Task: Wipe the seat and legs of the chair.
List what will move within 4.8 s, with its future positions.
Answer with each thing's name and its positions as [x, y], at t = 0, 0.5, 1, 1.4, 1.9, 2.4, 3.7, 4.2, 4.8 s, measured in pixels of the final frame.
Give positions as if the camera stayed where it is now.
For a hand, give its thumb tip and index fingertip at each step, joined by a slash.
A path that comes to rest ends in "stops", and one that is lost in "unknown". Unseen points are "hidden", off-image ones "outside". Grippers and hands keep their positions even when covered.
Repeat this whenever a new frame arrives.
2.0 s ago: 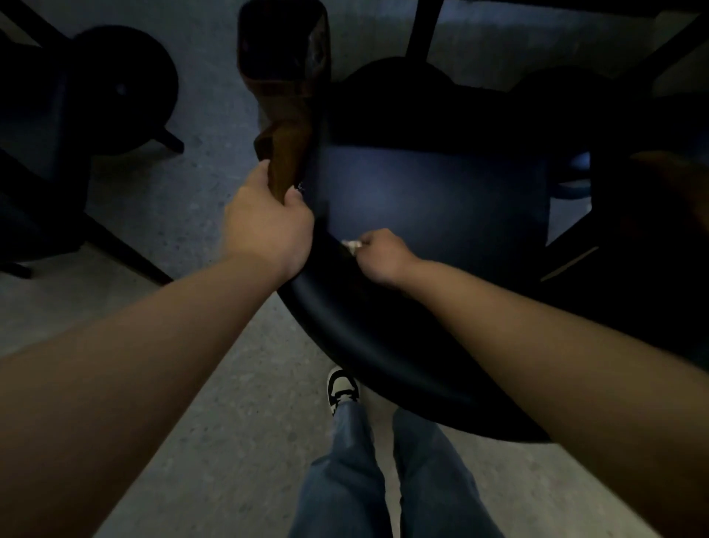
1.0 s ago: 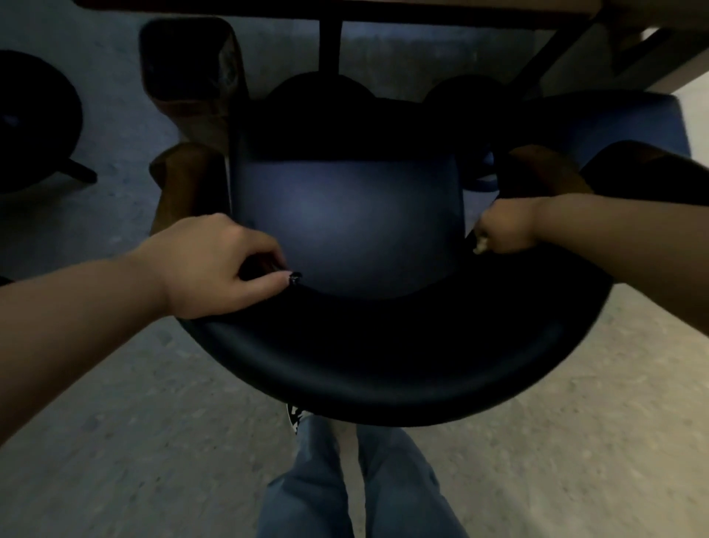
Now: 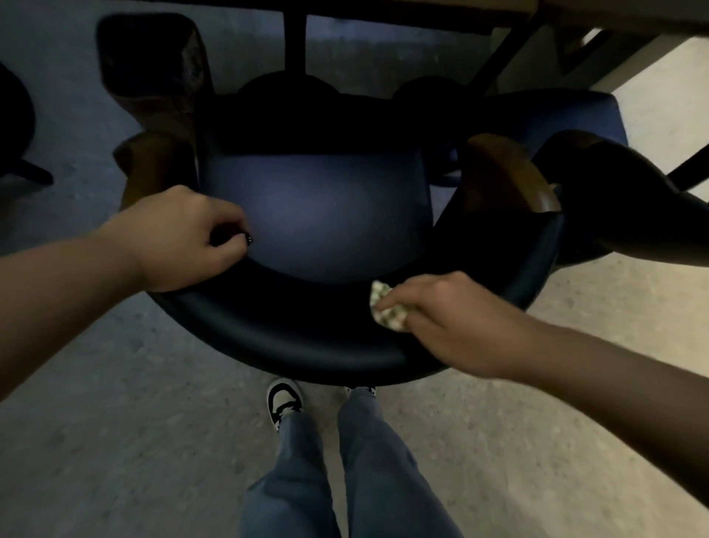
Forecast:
checkered cleaning cloth: [388, 307] [244, 281] [253, 277] [278, 258] [275, 262] [266, 282] [457, 224] [413, 260] [262, 260]
left hand: [244, 236]/[253, 238] [231, 194]/[237, 195] [217, 176]/[227, 193] [213, 181]/[216, 203] [226, 191]/[226, 209] [238, 208]/[237, 228] [234, 209]/[235, 223] [234, 207]/[234, 224] [228, 198]/[227, 213]
right hand: [404, 303]/[372, 300] [259, 293]/[247, 279] [273, 286]/[262, 281] [272, 258]/[276, 273] [279, 257]/[275, 269] [297, 293]/[253, 277] [460, 225]/[463, 230] [413, 256]/[410, 263] [268, 263]/[268, 272]

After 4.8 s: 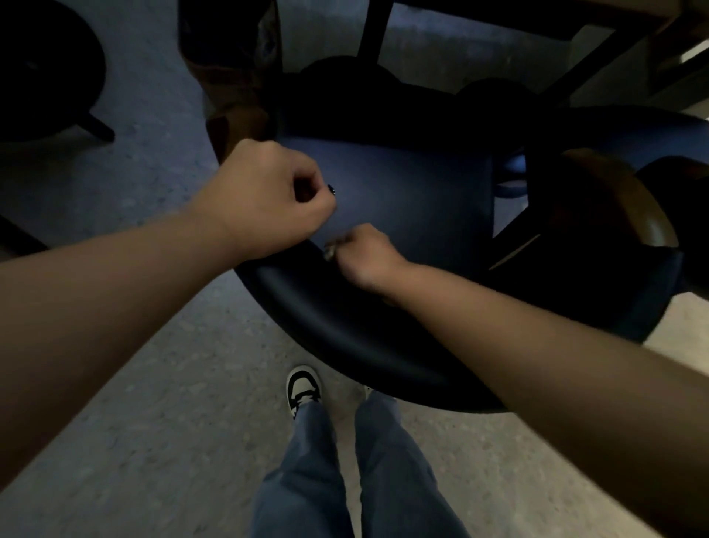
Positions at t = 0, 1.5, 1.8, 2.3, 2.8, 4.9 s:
checkered cleaning cloth: [331, 251] [374, 347] [448, 353] [479, 345] [328, 414] [463, 335]
left hand: [325, 183]/[319, 199] [286, 246]/[229, 188] [287, 245]/[214, 193] [311, 268]/[308, 252] [233, 335]/[201, 283] [337, 342]/[353, 342]
right hand: [338, 255]/[334, 264] [392, 371]/[369, 326] [477, 378]/[444, 333] [517, 364]/[484, 350] [347, 437]/[325, 413] [472, 356]/[448, 341]

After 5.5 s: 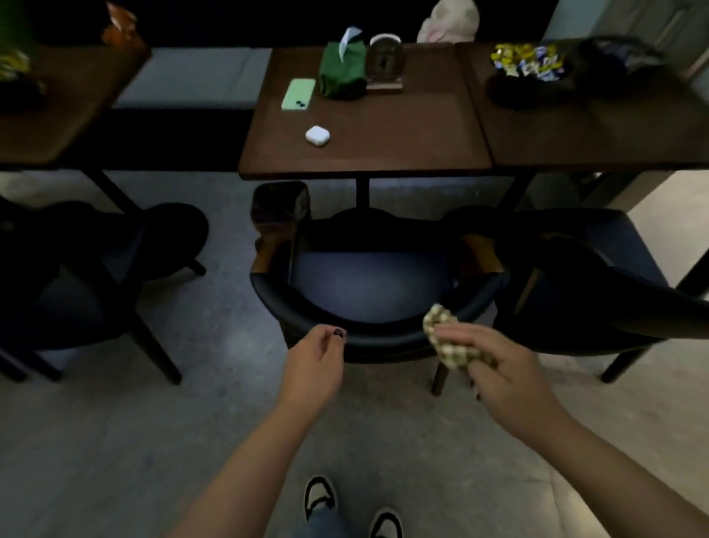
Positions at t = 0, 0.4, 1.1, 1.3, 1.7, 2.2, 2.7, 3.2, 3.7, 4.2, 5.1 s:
checkered cleaning cloth: [450, 339] [512, 259] [502, 271] [501, 269] [504, 305] [537, 372] [540, 331] [487, 334] [472, 352] hidden hidden
black padded chair with wooden armrests: [371, 288] [371, 288] [366, 301] [364, 298] [365, 311] [368, 346] [370, 334] stops
left hand: [337, 331]/[346, 341] [422, 301]/[409, 291] [451, 282]/[438, 314] [453, 281]/[439, 310] [455, 312]/[436, 334] [480, 381]/[459, 416] [434, 342]/[429, 350] [402, 327]/[393, 309] [393, 312]/[390, 289] stops
right hand: [466, 358]/[432, 335] [512, 277]/[505, 244] [472, 275]/[480, 272] [474, 276]/[480, 268] [476, 308]/[483, 299] [503, 371]/[511, 358] [546, 306]/[538, 312] [481, 312]/[479, 323] [462, 337]/[463, 342] [456, 273]/[451, 274] [404, 259]/[410, 261]

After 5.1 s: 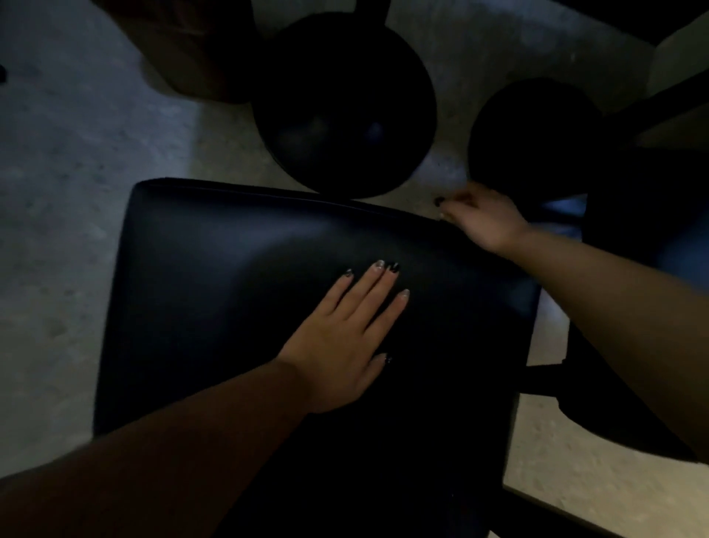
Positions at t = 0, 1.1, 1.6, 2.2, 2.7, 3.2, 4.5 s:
checkered cleaning cloth: hidden [132, 286] [111, 215] [161, 182] [208, 184] [327, 218] [482, 287]
left hand: [384, 351]/[401, 289] outside [70, 244]/[28, 187] [194, 294]/[141, 219] [196, 282]/[118, 181] [215, 287]/[241, 188] [242, 296]/[245, 192]
right hand: [439, 204]/[446, 206] [67, 350]/[83, 344] [122, 223]/[132, 173] [164, 225]/[156, 207] [194, 222]/[199, 189] [299, 254]/[313, 218] [464, 319]/[474, 285]

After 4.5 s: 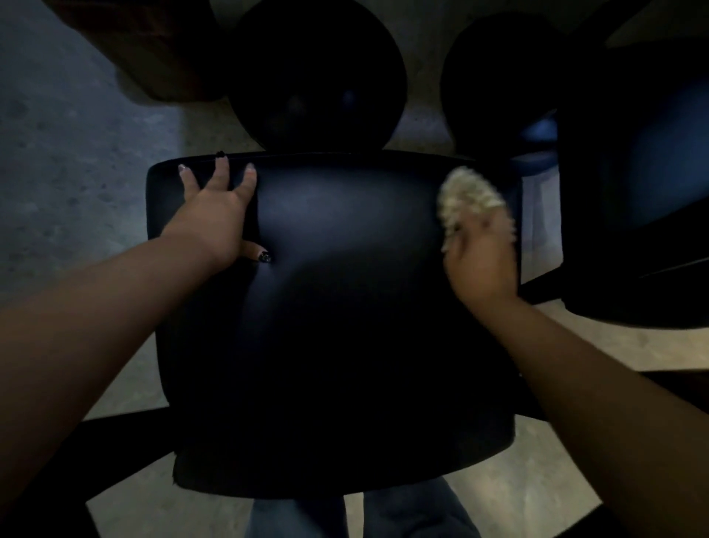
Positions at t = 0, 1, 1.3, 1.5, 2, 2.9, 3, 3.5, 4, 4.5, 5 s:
checkered cleaning cloth: [471, 203] [375, 174] [329, 165] [252, 212] [166, 248] [200, 354] [204, 378] [212, 444] [236, 274] [281, 265] [404, 243]
left hand: [265, 253]/[248, 161] [267, 251]/[253, 162] [189, 189]/[168, 148] [156, 169]/[170, 171] [160, 164]/[191, 198] [157, 276]/[175, 269] [158, 278]/[170, 271] [183, 307]/[163, 270] [187, 317]/[166, 208] [239, 302]/[266, 188] [285, 329]/[324, 215]
right hand: [460, 234]/[464, 204] [360, 205]/[366, 171] [327, 202]/[318, 169] [251, 253]/[238, 216] [171, 276]/[151, 255] [217, 390]/[180, 360] [218, 412]/[180, 385] [221, 469]/[191, 456] [242, 308]/[224, 275] [276, 300]/[264, 258] [388, 259]/[398, 241]

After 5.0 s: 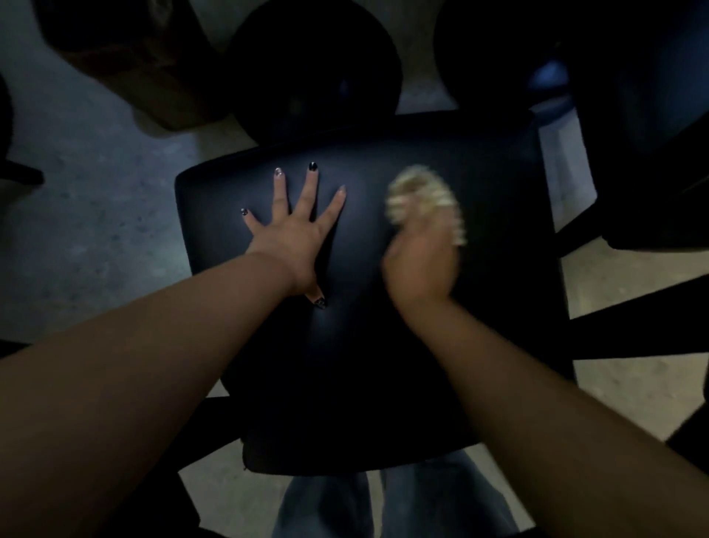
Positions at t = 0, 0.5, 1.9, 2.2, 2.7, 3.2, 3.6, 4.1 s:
checkered cleaning cloth: [423, 201] [490, 166] [548, 257] [550, 218] [552, 374] [509, 336] [490, 283] [459, 188]
left hand: [322, 305]/[340, 189] [330, 297]/[352, 181] [345, 248]/[418, 165] [349, 237]/[419, 164] [378, 245]/[481, 217] [371, 239]/[475, 219] [372, 228]/[474, 189] [362, 195]/[458, 162]
right hand: [410, 219]/[417, 202] [469, 189]/[488, 156] [527, 259]/[553, 249] [534, 220]/[557, 215] [520, 376]/[547, 370] [487, 318]/[513, 314] [471, 272]/[488, 265] [429, 185]/[456, 168]

